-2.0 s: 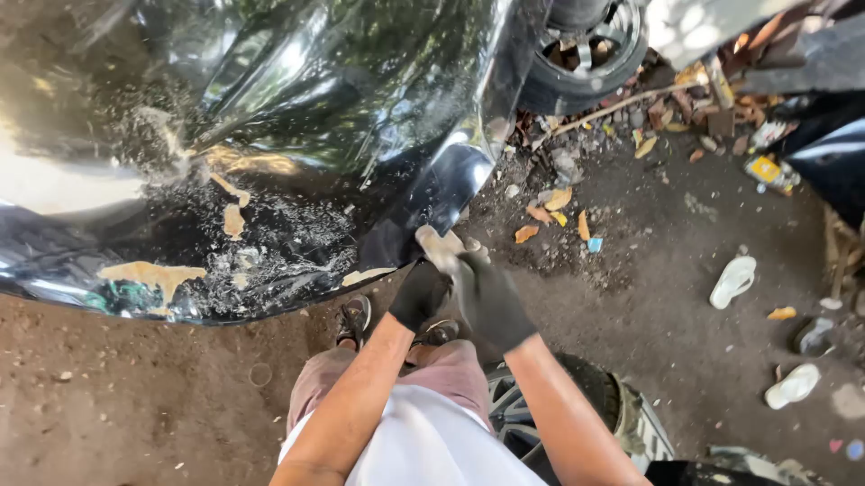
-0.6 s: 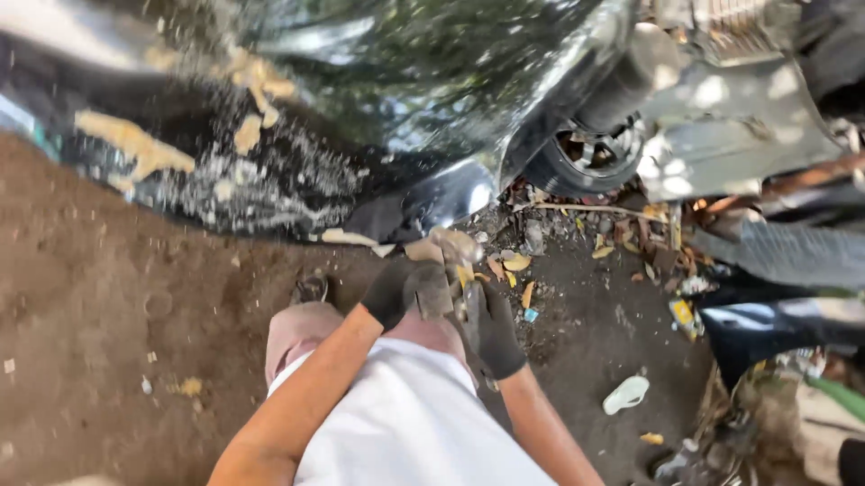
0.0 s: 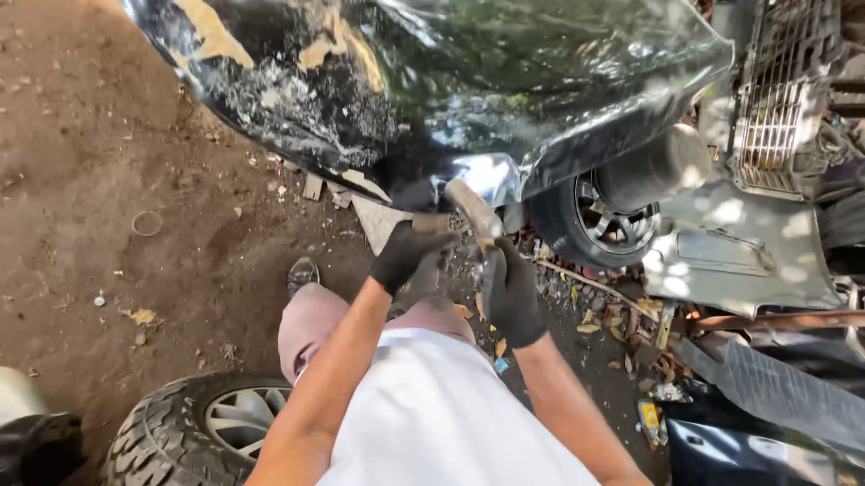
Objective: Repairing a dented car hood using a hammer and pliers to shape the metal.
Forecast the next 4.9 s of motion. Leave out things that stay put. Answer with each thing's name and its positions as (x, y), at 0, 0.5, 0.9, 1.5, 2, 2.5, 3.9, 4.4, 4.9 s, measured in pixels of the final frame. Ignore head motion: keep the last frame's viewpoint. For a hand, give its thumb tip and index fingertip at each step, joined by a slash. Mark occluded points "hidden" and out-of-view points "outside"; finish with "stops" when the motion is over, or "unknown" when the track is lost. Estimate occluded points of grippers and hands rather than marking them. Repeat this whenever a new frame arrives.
yellow-handled hammer: (482, 232) (465, 228) (444, 213) (448, 217) (461, 237) (487, 225) (562, 260) (530, 235) (550, 230)
flat metal dolly bar: (430, 232) (426, 239) (418, 220) (425, 223) (436, 230) (456, 225) (479, 241) stops
left hand: (452, 238)/(453, 248) (433, 242)/(441, 233) (436, 229)/(437, 224) (441, 234)/(447, 241) (456, 241)/(460, 243) (474, 244)/(479, 246) (503, 238)/(510, 241) (507, 257)/(511, 251) (496, 253)/(498, 245)
right hand: (491, 251)/(480, 258) (480, 256)/(477, 238) (456, 234)/(458, 232) (469, 241)/(463, 240) (477, 249)/(470, 247) (505, 245)/(490, 248) (582, 271)/(564, 268) (553, 255)/(540, 246) (551, 247)/(539, 249)

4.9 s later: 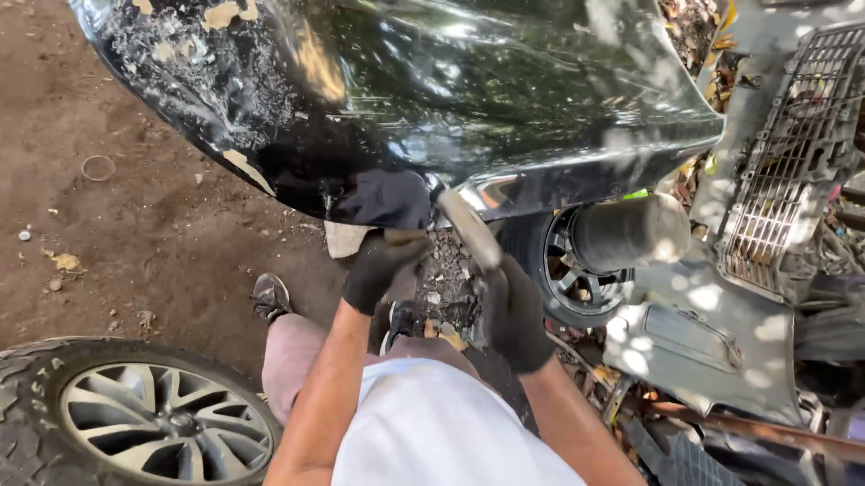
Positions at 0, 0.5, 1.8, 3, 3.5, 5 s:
yellow-handled hammer: (480, 247) (464, 245) (457, 225) (480, 261) (439, 276) (448, 231)
left hand: (422, 258)/(427, 251) (433, 258)/(435, 255) (442, 241)/(439, 225) (433, 237)/(439, 234) (427, 233)/(433, 229) (430, 247)/(429, 259)
right hand: (476, 263)/(466, 265) (468, 249)/(459, 242) (468, 244)/(465, 240) (453, 288)/(462, 293) (427, 303)/(426, 279) (461, 240)/(451, 232)

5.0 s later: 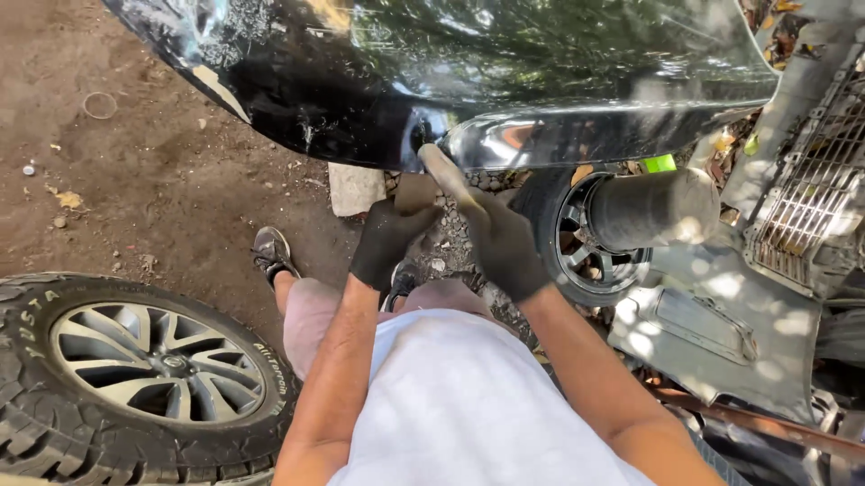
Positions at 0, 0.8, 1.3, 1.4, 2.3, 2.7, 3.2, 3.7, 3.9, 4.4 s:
yellow-handled hammer: (459, 192) (461, 192) (483, 215) (449, 190) (458, 170) (476, 160) (483, 168) (470, 170) (454, 183) (465, 187)
flat metal dolly bar: (415, 197) (411, 196) (415, 200) (414, 200) (413, 191) (410, 186) (421, 187) (404, 194) (398, 196) (381, 194)
left hand: (439, 210)/(438, 223) (430, 212)/(429, 210) (434, 214)/(434, 218) (436, 209)/(439, 207) (432, 200)/(433, 202) (428, 197)/(437, 183) (439, 197)/(438, 197) (424, 205)/(426, 203) (422, 207)/(422, 207) (404, 207)/(403, 205)
right hand: (473, 202)/(462, 193) (476, 216)/(456, 227) (492, 235)/(473, 210) (459, 208)/(454, 209) (475, 194)/(459, 196) (485, 186)/(459, 199) (489, 193)/(468, 196) (490, 193)/(477, 202) (471, 199)/(466, 205) (483, 210)/(471, 208)

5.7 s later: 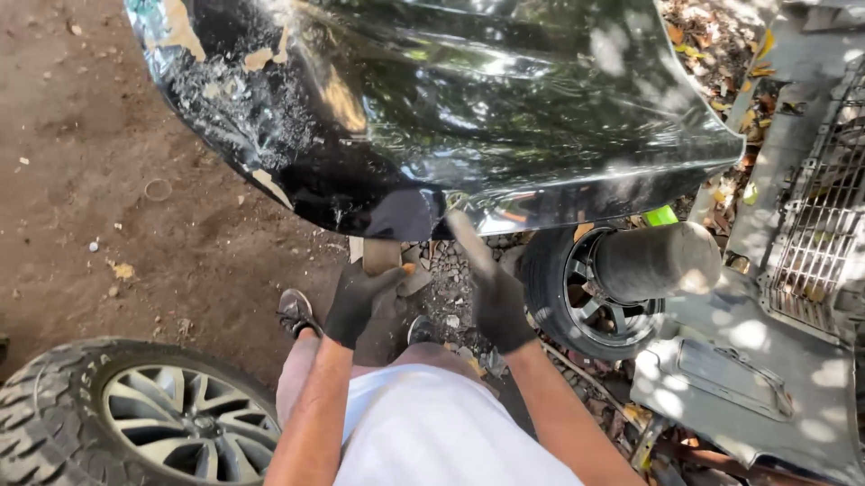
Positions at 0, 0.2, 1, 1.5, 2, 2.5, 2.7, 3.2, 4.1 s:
yellow-handled hammer: (474, 251) (459, 250) (461, 233) (461, 237) (456, 256) (460, 248) (476, 261) (458, 260) (473, 255)
flat metal dolly bar: (381, 258) (371, 257) (412, 255) (419, 257) (411, 254) (389, 252) (388, 249) (380, 252) (386, 245)
left hand: (400, 272)/(409, 270) (392, 271)/(399, 268) (429, 265)/(433, 265) (432, 270)/(436, 271) (428, 268)/(431, 269) (405, 265)/(410, 262) (403, 265)/(408, 268) (395, 261)/(401, 258) (399, 256)/(405, 254)
right hand: (488, 276)/(473, 278) (475, 276)/(468, 274) (473, 258)/(464, 266) (472, 265)/(466, 268) (469, 270)/(463, 279) (463, 268)/(469, 282) (477, 274)/(466, 297) (468, 282)/(464, 290) (484, 273)/(466, 291)

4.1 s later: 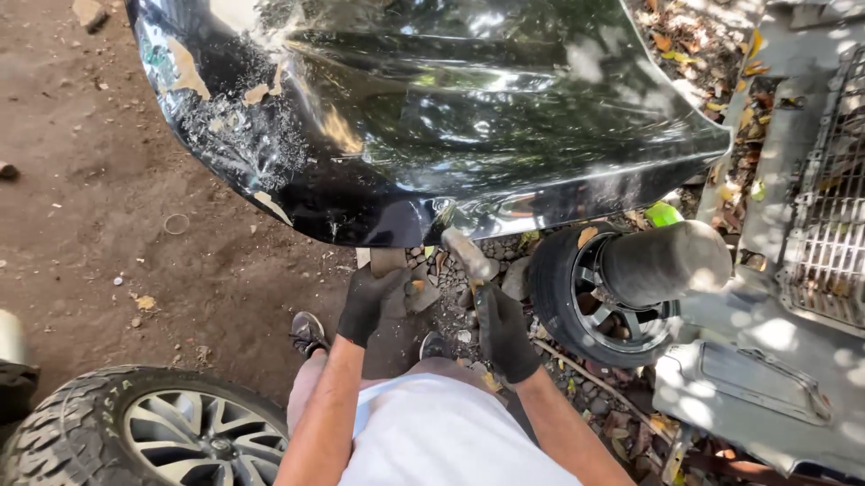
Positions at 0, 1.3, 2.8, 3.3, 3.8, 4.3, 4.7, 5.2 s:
yellow-handled hammer: (473, 270) (446, 265) (438, 251) (445, 268) (445, 279) (478, 310) (498, 314) (494, 303)
flat metal dolly bar: (388, 263) (410, 267) (398, 273) (381, 275) (379, 281) (407, 297) (434, 323) (412, 325)
left hand: (401, 274)/(407, 271) (425, 278)/(428, 276) (414, 288)/(417, 283) (398, 290)/(403, 287) (396, 291)/(400, 287) (413, 305)/(436, 295) (428, 337)/(436, 335) (401, 340)/(415, 334)
right hand: (484, 288)/(467, 305) (460, 275)/(454, 273) (452, 268)/(460, 271) (464, 289)/(464, 296) (458, 291)/(464, 299) (473, 338)/(469, 339) (500, 336)/(481, 335) (508, 325)/(481, 326)

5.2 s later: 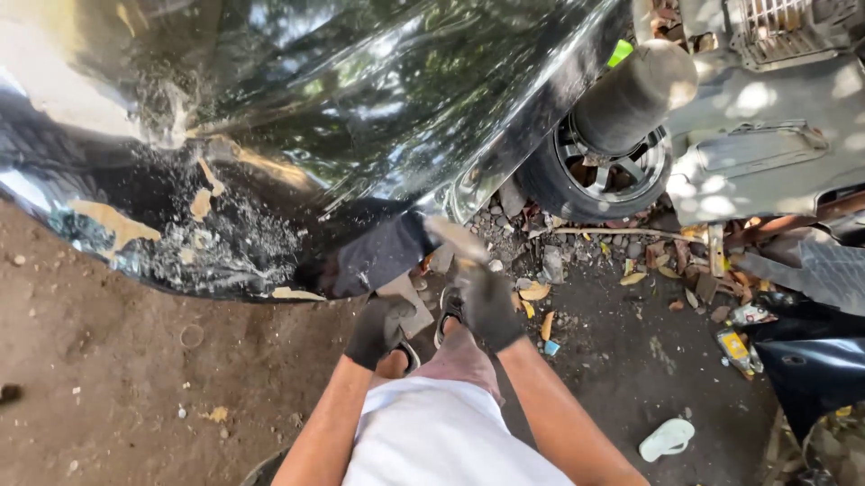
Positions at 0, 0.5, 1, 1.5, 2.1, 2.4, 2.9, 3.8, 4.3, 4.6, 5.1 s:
yellow-handled hammer: (464, 257) (462, 242) (482, 248) (495, 265) (481, 231) (491, 247) (530, 287) (470, 254) (485, 249) (472, 252) (428, 265)
flat metal dolly bar: (407, 304) (407, 302) (407, 305) (406, 310) (403, 310) (395, 301) (421, 288) (407, 288) (403, 282) (377, 299) (378, 288)
left hand: (404, 323)/(414, 310) (410, 323)/(416, 309) (412, 320)/(424, 308) (403, 329)/(412, 321) (409, 321)/(420, 310) (402, 317)/(415, 305) (425, 290)/(433, 262) (415, 305)/(422, 295) (408, 288)/(422, 282) (386, 306)/(400, 303) (410, 304)/(403, 289)
right hand: (486, 271)/(463, 282) (472, 259)/(456, 267) (467, 282)/(467, 275) (473, 284)/(471, 279) (485, 242)/(468, 263) (491, 263)/(474, 279) (536, 309)/(493, 295) (473, 271)/(464, 293) (493, 267)/(489, 287) (479, 271)/(484, 278) (443, 278)/(444, 281)

